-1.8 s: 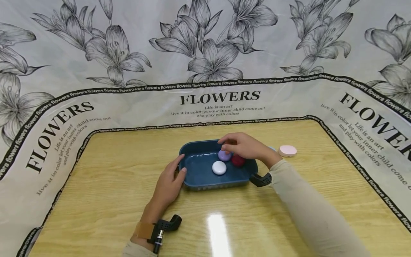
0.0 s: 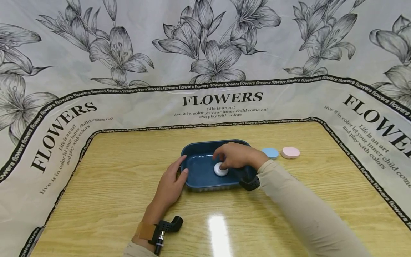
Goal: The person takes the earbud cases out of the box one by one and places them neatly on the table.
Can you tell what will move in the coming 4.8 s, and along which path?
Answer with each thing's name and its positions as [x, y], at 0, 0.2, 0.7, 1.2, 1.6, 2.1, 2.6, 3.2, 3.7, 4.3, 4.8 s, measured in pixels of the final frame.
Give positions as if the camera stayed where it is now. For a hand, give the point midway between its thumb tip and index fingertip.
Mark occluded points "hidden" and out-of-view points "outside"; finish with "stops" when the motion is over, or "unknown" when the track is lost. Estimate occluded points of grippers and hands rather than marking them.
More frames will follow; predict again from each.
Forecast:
white round earbud case: [221, 169] [221, 169] [219, 170] [218, 171] [216, 171] [215, 167] [216, 163] [217, 161] [219, 161] [224, 160] [230, 158]
right hand: [222, 164] [222, 165] [222, 168] [221, 170] [219, 169] [218, 165] [218, 160] [220, 159] [221, 160] [227, 158] [233, 157]

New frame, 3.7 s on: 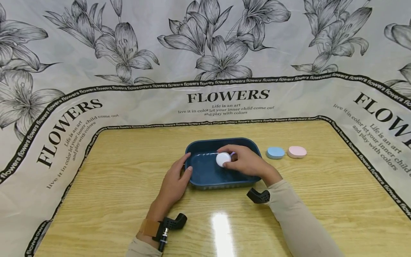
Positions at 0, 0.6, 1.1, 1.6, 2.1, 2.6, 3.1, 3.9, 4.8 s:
white round earbud case: [223, 160] [229, 158] [235, 156] [242, 155] [250, 154] [262, 154] [273, 154] [282, 160] [281, 167]
right hand: [226, 158] [232, 157] [238, 156] [245, 155] [254, 153] [265, 152] [277, 153] [285, 158] [284, 165]

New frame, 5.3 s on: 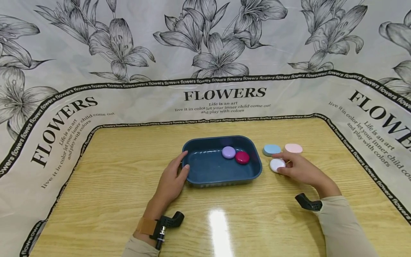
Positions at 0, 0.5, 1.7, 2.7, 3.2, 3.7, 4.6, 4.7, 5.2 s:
right hand: [279, 162] [282, 159] [284, 153] [260, 146] [251, 146] [246, 146] [245, 153] [247, 155] [247, 158]

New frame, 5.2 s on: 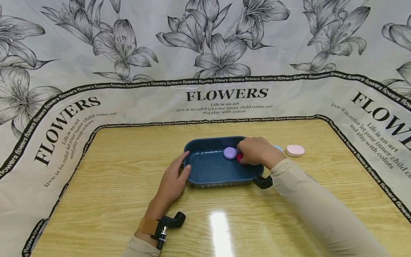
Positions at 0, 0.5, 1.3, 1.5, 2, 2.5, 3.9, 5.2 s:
magenta round earbud case: [240, 158] [240, 159] [240, 160] [240, 160] [240, 157] [237, 153] [237, 146] [254, 149]
right hand: [249, 158] [249, 161] [248, 160] [248, 159] [246, 157] [240, 151] [240, 144] [259, 149]

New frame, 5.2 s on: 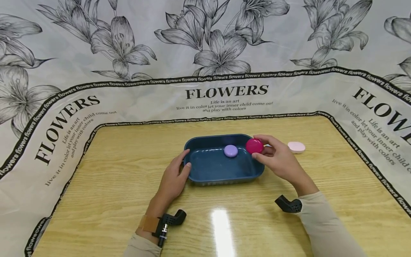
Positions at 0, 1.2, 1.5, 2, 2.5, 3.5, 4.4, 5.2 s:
magenta round earbud case: [254, 146] [287, 147] [295, 146] [300, 151] [301, 156] [302, 160] stops
right hand: [259, 147] [289, 146] [296, 145] [303, 151] [303, 154] [305, 157] [308, 156] [309, 155]

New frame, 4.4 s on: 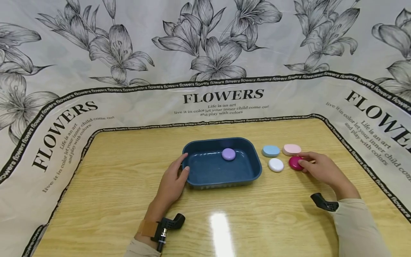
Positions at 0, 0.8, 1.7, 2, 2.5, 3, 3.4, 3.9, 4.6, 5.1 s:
right hand: [303, 157] [305, 157] [300, 151] [292, 151] [282, 149] [267, 140] [258, 138] [249, 136] [238, 140] [235, 146]

